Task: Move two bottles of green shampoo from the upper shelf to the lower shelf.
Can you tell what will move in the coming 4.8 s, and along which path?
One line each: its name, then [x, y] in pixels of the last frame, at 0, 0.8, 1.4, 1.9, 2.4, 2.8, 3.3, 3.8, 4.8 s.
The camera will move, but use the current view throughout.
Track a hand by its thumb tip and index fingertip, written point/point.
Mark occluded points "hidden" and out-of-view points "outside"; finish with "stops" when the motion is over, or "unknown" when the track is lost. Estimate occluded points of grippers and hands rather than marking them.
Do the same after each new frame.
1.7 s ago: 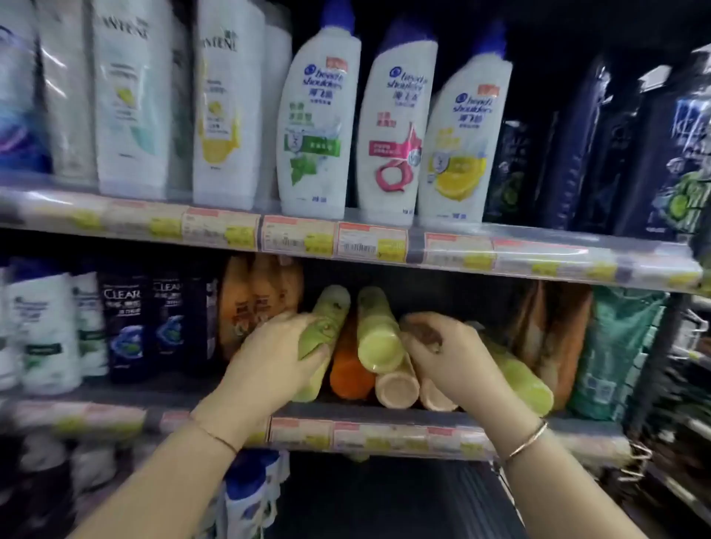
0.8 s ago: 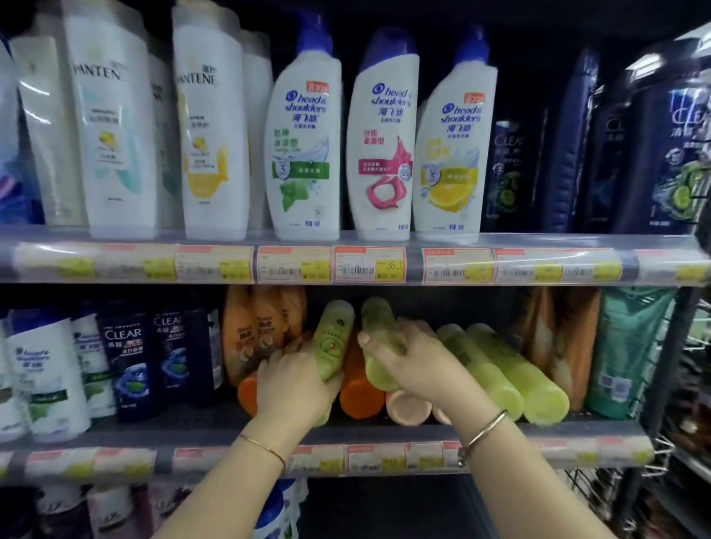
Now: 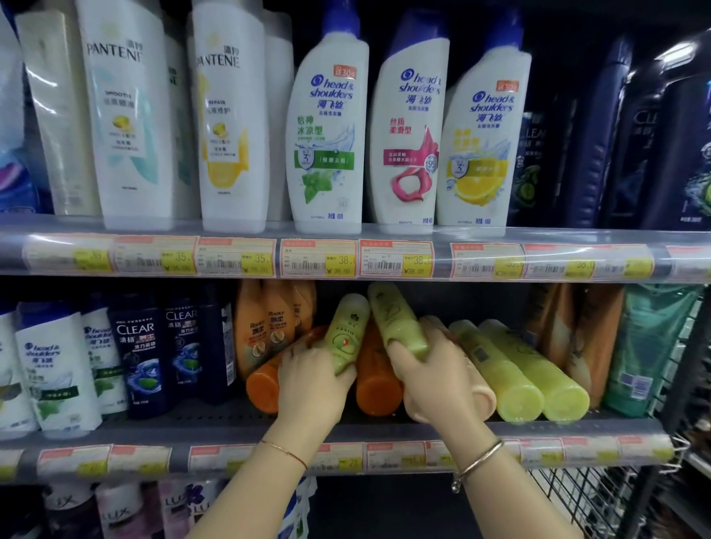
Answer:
green shampoo bottle: [344, 339] [355, 380] outside [363, 502] [356, 457] [348, 448] [341, 445] [338, 448] [336, 467]
green shampoo bottle: [399, 329] [416, 383] outside outside [398, 496] [374, 477] [364, 475] [360, 477] [357, 479]
left hand: [351, 360]/[335, 362] [387, 421]/[345, 369] outside outside/[353, 489] [372, 492]/[349, 448] [361, 483]/[339, 446] [355, 477]/[343, 449] [354, 474]/[343, 448] [350, 520]/[341, 489]
right hand: [391, 341]/[403, 338] [420, 483]/[423, 396] outside outside outside/[402, 495] outside/[378, 476] outside/[367, 484] outside/[360, 485] outside/[359, 490]

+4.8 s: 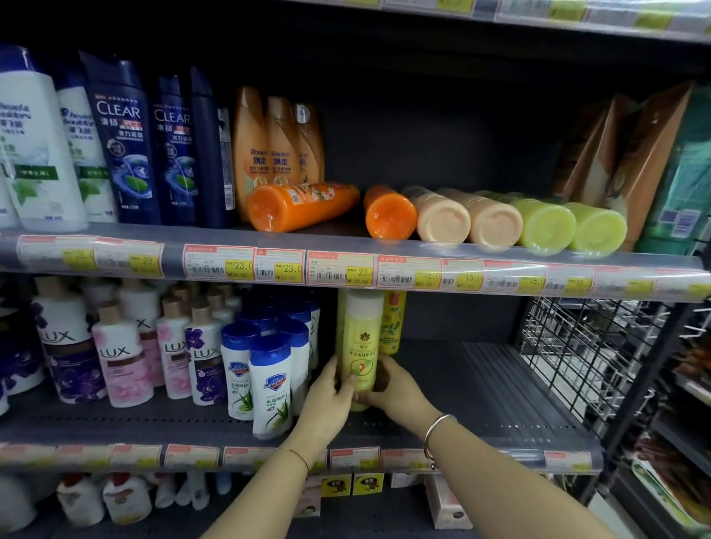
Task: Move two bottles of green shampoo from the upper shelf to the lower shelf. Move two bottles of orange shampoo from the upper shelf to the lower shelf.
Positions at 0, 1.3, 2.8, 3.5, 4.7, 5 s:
orange shampoo bottle: [301, 206] [301, 206] [309, 198] [321, 182] [324, 254] [367, 332]
orange shampoo bottle: [388, 211] [388, 211] [373, 202] [374, 159] [400, 273] [450, 365]
left hand: [354, 372]/[344, 350] [344, 223]/[360, 177] [323, 188]/[305, 189] [338, 154]/[311, 179] [364, 275]/[327, 236] [417, 388]/[365, 300]
right hand: [352, 398]/[362, 358] [403, 289]/[387, 258] [350, 227]/[378, 179] [355, 187]/[389, 136] [382, 317]/[434, 235] [432, 464]/[439, 350]

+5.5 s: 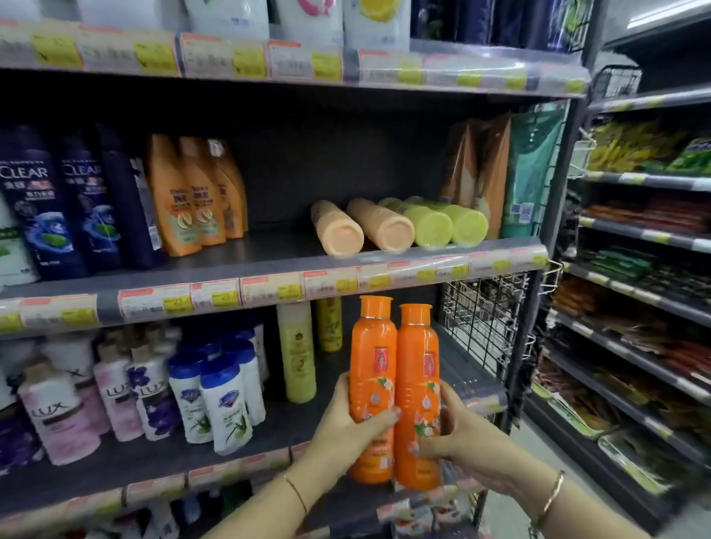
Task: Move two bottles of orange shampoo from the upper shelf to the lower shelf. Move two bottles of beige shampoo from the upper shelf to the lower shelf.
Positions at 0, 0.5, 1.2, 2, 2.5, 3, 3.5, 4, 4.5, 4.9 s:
orange shampoo bottle: [373, 389] [361, 340] [341, 329] [332, 318] [334, 330] [326, 340] hidden hidden hidden hidden
orange shampoo bottle: [418, 396] [398, 348] [379, 335] [376, 336] [367, 340] [342, 344] stops
beige shampoo bottle: [336, 227] [336, 227] [336, 227] [336, 227] [336, 227] [336, 227] [336, 227] [336, 235] [333, 243] [333, 244]
left hand: [407, 412]/[373, 369] [389, 356]/[360, 333] [358, 345]/[330, 325] [346, 335]/[313, 319] [351, 370]/[338, 349] [319, 409]/[310, 379] [335, 355]/[327, 317] [333, 205]/[323, 189] [363, 199]/[335, 224] [358, 209]/[328, 219]
right hand: [409, 457]/[411, 388] [392, 391]/[399, 344] [372, 373]/[383, 324] [369, 371]/[380, 323] [357, 372]/[368, 340] [332, 377]/[344, 341] [350, 366]/[351, 343] [385, 227]/[386, 210] [361, 233]/[393, 205] [363, 236]/[393, 219]

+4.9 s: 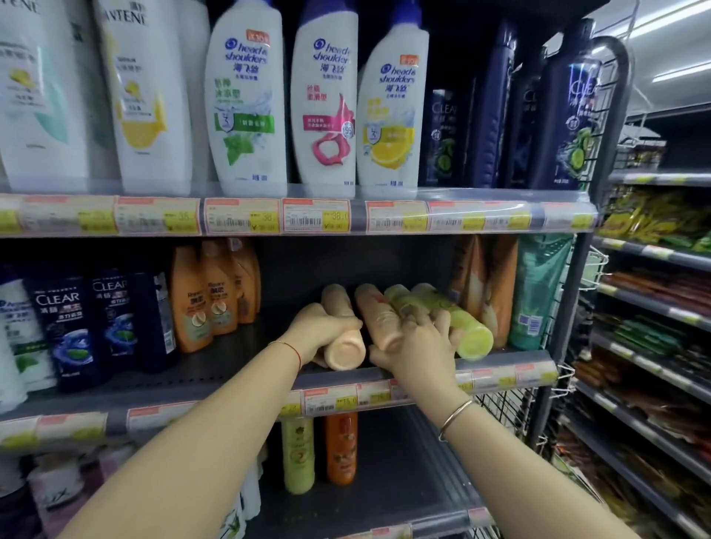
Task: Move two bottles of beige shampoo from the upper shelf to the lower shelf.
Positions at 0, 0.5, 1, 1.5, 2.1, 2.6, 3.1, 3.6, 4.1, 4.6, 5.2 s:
beige shampoo bottle: [341, 327] [353, 308] [351, 324] [345, 344] [348, 353] [398, 454] [414, 480] [393, 427] [391, 423] [379, 406] [373, 402]
beige shampoo bottle: [379, 317] [391, 315] [392, 339] [384, 337] [395, 357] [453, 478] [475, 512] [453, 454] [455, 432] [450, 425] [437, 425]
left hand: [364, 320]/[334, 323] [367, 302]/[345, 310] [365, 312]/[342, 320] [356, 345]/[329, 334] [351, 399]/[333, 345] outside/[384, 441] outside/[403, 470] [410, 473]/[390, 423] [414, 474]/[376, 422] [391, 444]/[378, 429] [385, 442]/[363, 418]
right hand: [367, 349]/[399, 326] [378, 318]/[392, 317] [382, 342]/[401, 320] [367, 353]/[401, 340] [387, 438]/[371, 382] outside/[422, 480] outside/[456, 514] [448, 510]/[443, 455] [443, 478]/[447, 431] [437, 468]/[440, 430] [418, 461]/[432, 423]

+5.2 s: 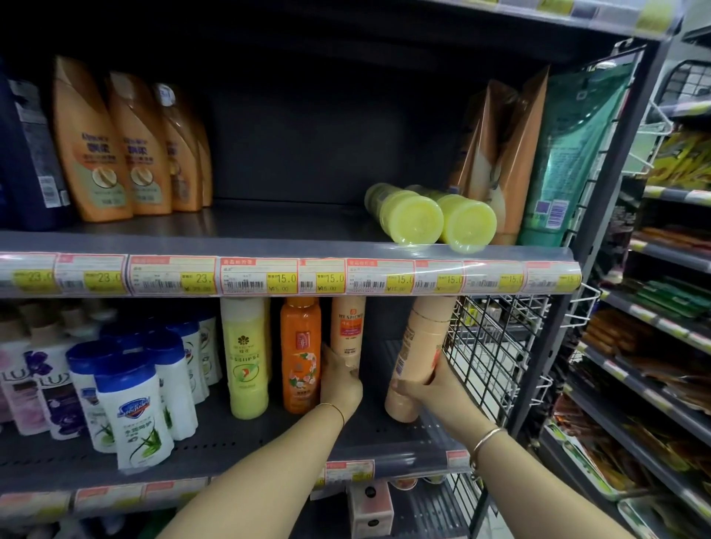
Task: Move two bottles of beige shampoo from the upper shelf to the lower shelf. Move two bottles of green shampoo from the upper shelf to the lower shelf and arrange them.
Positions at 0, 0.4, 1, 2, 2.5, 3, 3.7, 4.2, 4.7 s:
beige shampoo bottle: [348, 330] [347, 337] [334, 340] hidden hidden hidden hidden hidden hidden
beige shampoo bottle: [419, 357] [401, 353] [358, 353] stops
green shampoo bottle: [404, 213] [404, 213] [404, 213] [404, 213] [403, 212] [397, 213] [397, 164] [408, 257] [412, 410]
green shampoo bottle: [458, 219] [458, 219] [458, 219] [458, 219] [445, 221] [434, 223] [438, 201] [470, 312] [462, 416]
left hand: [356, 372]/[333, 345] [359, 391]/[347, 356] [307, 409]/[308, 377] [327, 312]/[338, 267] [432, 173]/[409, 171] [451, 172]/[414, 181] [435, 137]/[395, 131] [469, 315]/[400, 232] outside/[396, 402]
right hand: [389, 390]/[413, 352] [369, 381]/[404, 352] [339, 390]/[365, 358] [383, 340]/[382, 318] [456, 219]/[466, 184] [452, 178]/[454, 174] [453, 160]/[455, 156] [479, 359]/[462, 293] outside/[451, 433]

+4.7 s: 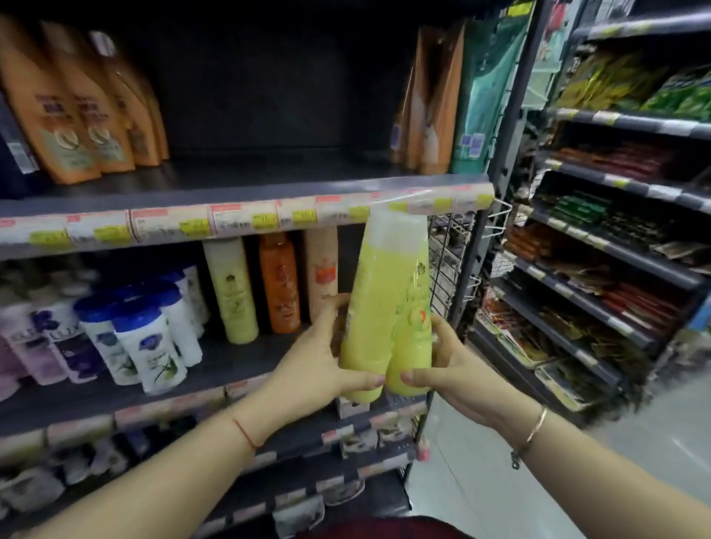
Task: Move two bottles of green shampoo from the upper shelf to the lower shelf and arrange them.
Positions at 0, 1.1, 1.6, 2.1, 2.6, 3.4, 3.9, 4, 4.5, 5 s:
green shampoo bottle: [377, 303] [371, 281] [371, 275] [368, 276] [362, 262] [359, 265] [351, 264] stops
green shampoo bottle: [414, 311] [412, 271] [412, 273] [410, 275] [411, 272] [390, 270] [371, 272] stops
left hand: [390, 383]/[365, 295] [382, 324]/[364, 288] [390, 318]/[354, 291] [383, 316]/[361, 301] [369, 297]/[350, 279] [372, 308]/[341, 281] [352, 317]/[341, 297] [346, 318]/[336, 297] [324, 312]/[317, 303] [260, 313]/[247, 302]
right hand: [402, 383]/[405, 319] [399, 319]/[406, 287] [402, 319]/[407, 288] [402, 319]/[408, 288] [402, 314]/[410, 284] [381, 305]/[391, 275] [361, 314]/[373, 279] [360, 313]/[371, 279] [359, 315]/[370, 280] [373, 301]/[391, 274]

